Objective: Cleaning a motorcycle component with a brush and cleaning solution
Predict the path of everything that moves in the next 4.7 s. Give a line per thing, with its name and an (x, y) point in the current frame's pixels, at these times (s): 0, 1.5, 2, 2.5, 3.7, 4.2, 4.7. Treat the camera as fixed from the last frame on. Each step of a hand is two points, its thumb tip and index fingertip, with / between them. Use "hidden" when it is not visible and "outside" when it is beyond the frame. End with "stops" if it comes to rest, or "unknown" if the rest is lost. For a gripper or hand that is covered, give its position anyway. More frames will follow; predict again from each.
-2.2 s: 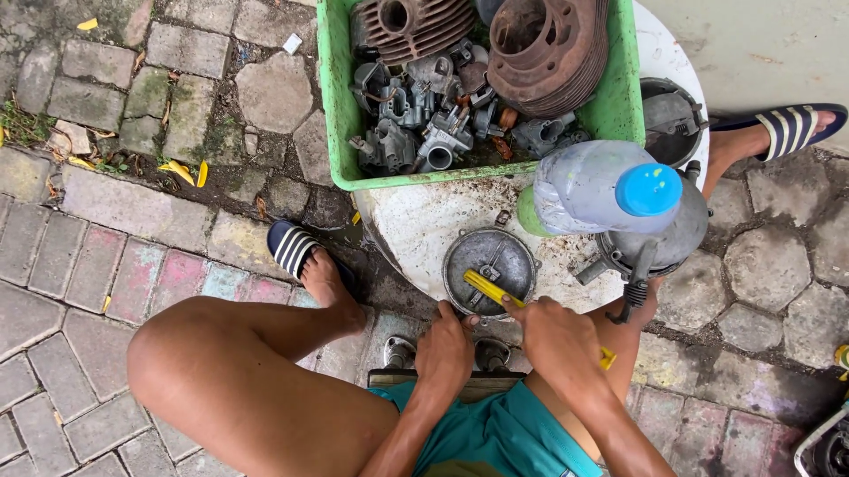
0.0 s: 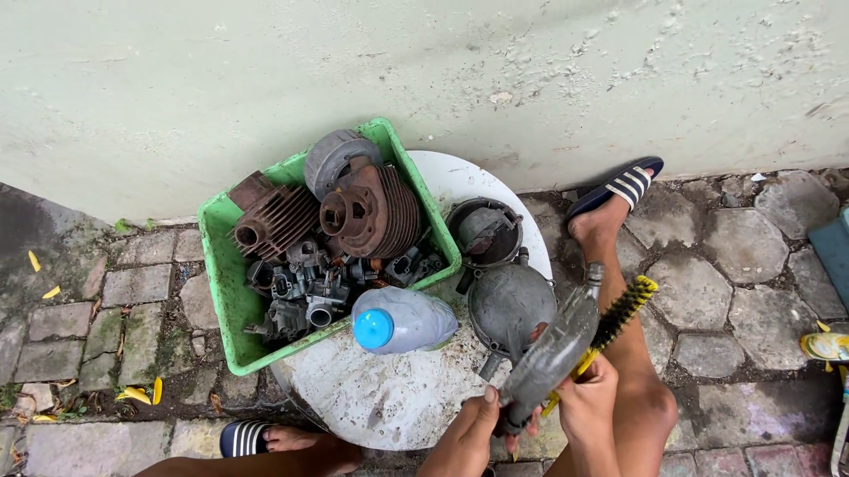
yellow-handled brush: (600, 338) (542, 283) (541, 338) (415, 383) (404, 372) stops
round gray metal engine cover: (550, 355) (510, 266) (515, 257) stops
left hand: (483, 374)/(520, 386) (508, 317)/(484, 306) (484, 415)/(478, 382) (366, 406)/(354, 417) (302, 276)/(296, 267) (308, 272)/(305, 275) (304, 268)/(295, 279)
right hand: (595, 300)/(592, 294) (517, 319)/(542, 283) (508, 377)/(530, 347) (432, 412)/(416, 378) (305, 284)/(316, 241) (329, 269)/(325, 251) (312, 275)/(313, 254)

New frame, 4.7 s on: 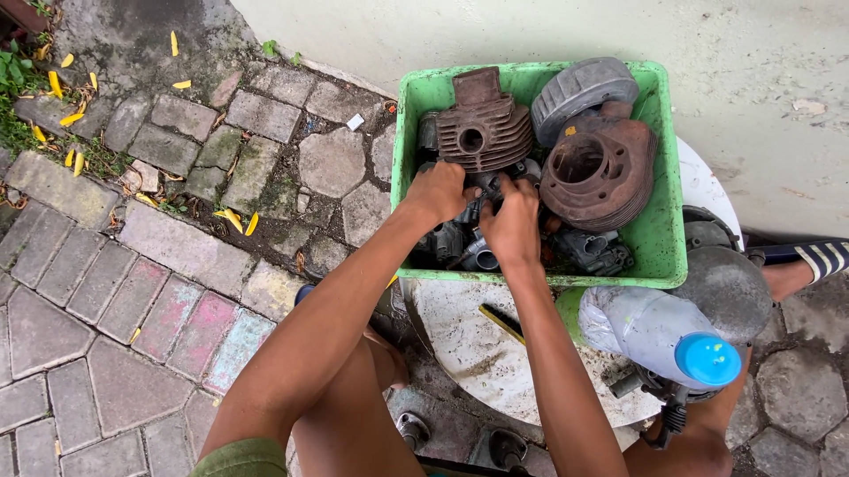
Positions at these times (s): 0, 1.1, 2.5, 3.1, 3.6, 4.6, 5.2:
rusty finned engine cylinder: (483, 129) (485, 127) (493, 130) (489, 133) (488, 125) (455, 131) (455, 143)
left hand: (475, 190)/(456, 196) (497, 170)/(519, 112) (494, 175)/(490, 109) (486, 175)/(481, 113) (494, 90)/(477, 73) (473, 169)/(468, 137) (464, 189)/(469, 163)
right hand: (488, 204)/(497, 182) (501, 207)/(526, 163) (480, 205)/(528, 152) (486, 193)/(529, 150) (477, 151)/(516, 115) (498, 152)/(514, 125) (526, 150)/(513, 125)

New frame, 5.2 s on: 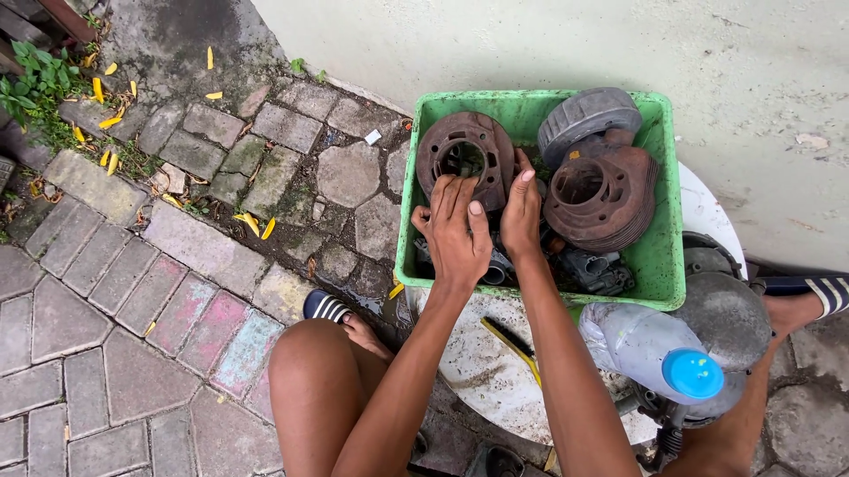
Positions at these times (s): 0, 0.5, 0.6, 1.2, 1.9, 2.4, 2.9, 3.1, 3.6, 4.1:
rusty finned engine cylinder: (466, 159) (462, 163) (464, 167) (461, 185) (445, 222) (431, 223) (450, 232) (453, 231) (453, 232) (444, 230)
left hand: (471, 202)/(478, 178) (471, 210)/(471, 191) (471, 212)/(471, 194) (464, 235)/(461, 249) (403, 261)/(396, 237) (384, 251)/(386, 209) (376, 243)/(410, 208) (379, 241)/(409, 209) (385, 239)/(410, 211) (373, 242)/(406, 211)
right hand: (533, 170)/(523, 146) (516, 169)/(525, 149) (513, 168)/(522, 149) (516, 166)/(512, 171) (460, 203)/(467, 200) (417, 230)/(451, 210) (416, 267)/(455, 246) (414, 270)/(453, 249) (414, 267)/(455, 250) (420, 263)/(457, 245)

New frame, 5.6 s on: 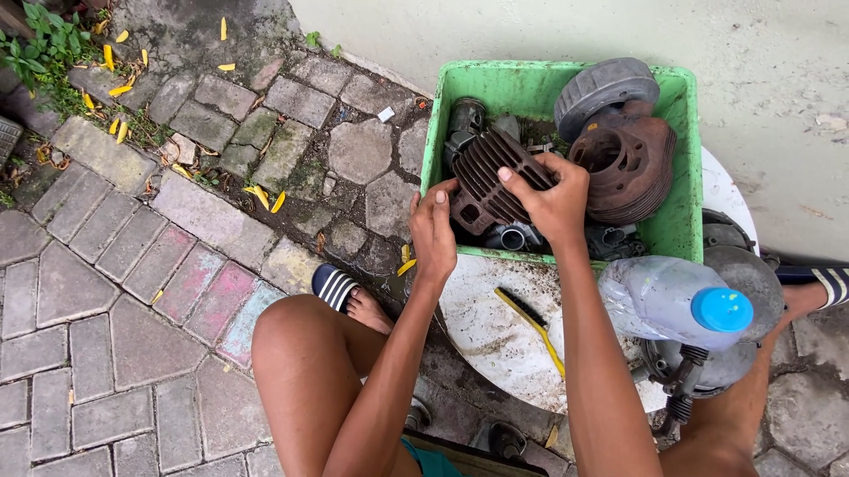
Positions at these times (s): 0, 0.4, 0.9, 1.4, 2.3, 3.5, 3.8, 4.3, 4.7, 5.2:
rusty finned engine cylinder: (497, 182) (488, 181) (489, 189) (491, 198) (484, 205) (492, 216) (496, 241) (487, 334) (497, 370) (518, 351)
left hand: (440, 193)/(458, 180) (457, 200)/(446, 176) (434, 201)/(432, 194) (489, 186)/(459, 163) (468, 202)/(441, 171) (476, 245)/(445, 180) (473, 272)/(446, 203) (447, 364)/(424, 285) (464, 389)/(452, 327) (485, 363)/(474, 312)
right hand: (500, 168)/(519, 172) (478, 195)/(509, 182) (462, 226)/(499, 207) (479, 233)/(496, 214) (510, 199)/(521, 188) (529, 218)/(533, 180) (528, 244)/(543, 201) (535, 354)/(536, 286) (530, 373)/(546, 331) (548, 350)/(563, 320)

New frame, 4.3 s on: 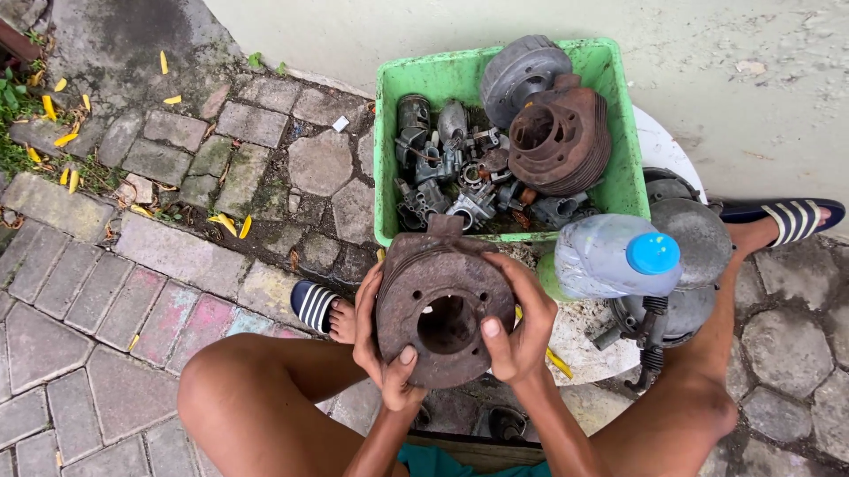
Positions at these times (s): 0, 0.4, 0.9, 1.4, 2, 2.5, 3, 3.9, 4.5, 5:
rusty finned engine cylinder: (444, 311) (469, 348) (489, 329) (489, 331) (499, 305) stops
plastic bottle with blue cap: (608, 258) (608, 258) (608, 258) (608, 258) (608, 258) (608, 258) (615, 256) (629, 340) (678, 345) (677, 318)
left hand: (409, 346)/(380, 275) (441, 372)/(423, 315) (460, 345)/(445, 299) (462, 342)/(446, 298) (467, 324)/(449, 277) (468, 327)/(439, 286) (582, 258)/(582, 214) (487, 256)/(495, 242) (481, 297)/(467, 252) (500, 331)/(452, 281)
right hand: (490, 321)/(488, 259) (500, 345)/(513, 303) (517, 321)/(529, 290) (523, 314)/(530, 293) (518, 305)/(544, 273) (558, 360)/(581, 333) (579, 275)/(628, 253) (626, 351)/(652, 299) (632, 328)/(619, 305) (643, 305)/(625, 294)

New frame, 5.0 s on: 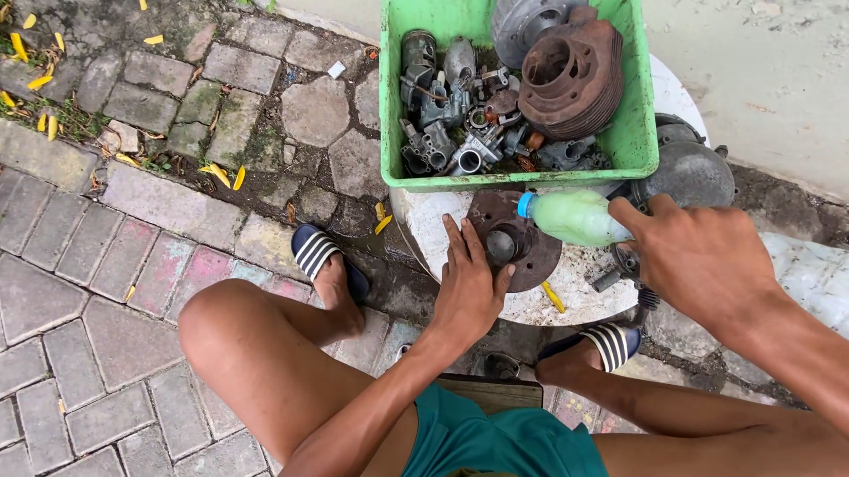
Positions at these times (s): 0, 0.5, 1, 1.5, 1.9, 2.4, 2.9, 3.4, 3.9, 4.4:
plastic bottle with blue cap: (690, 245) (669, 246) (677, 274) (678, 277) (694, 285) (700, 258) (685, 237) (681, 239) (667, 224) (666, 212)
left hand: (511, 267)/(464, 220) (484, 267)/(451, 239) (490, 269)/(449, 242) (495, 272)/(449, 249) (500, 275)/(448, 244) stops
right hand: (657, 234)/(640, 224) (649, 248)/(625, 231) (669, 276)/(633, 261) (674, 279)/(637, 266) (696, 263)/(662, 263) (712, 251)/(674, 247) (698, 234)/(659, 229) (680, 222)/(649, 233) (615, 211)/(615, 228) (636, 193)/(626, 216)

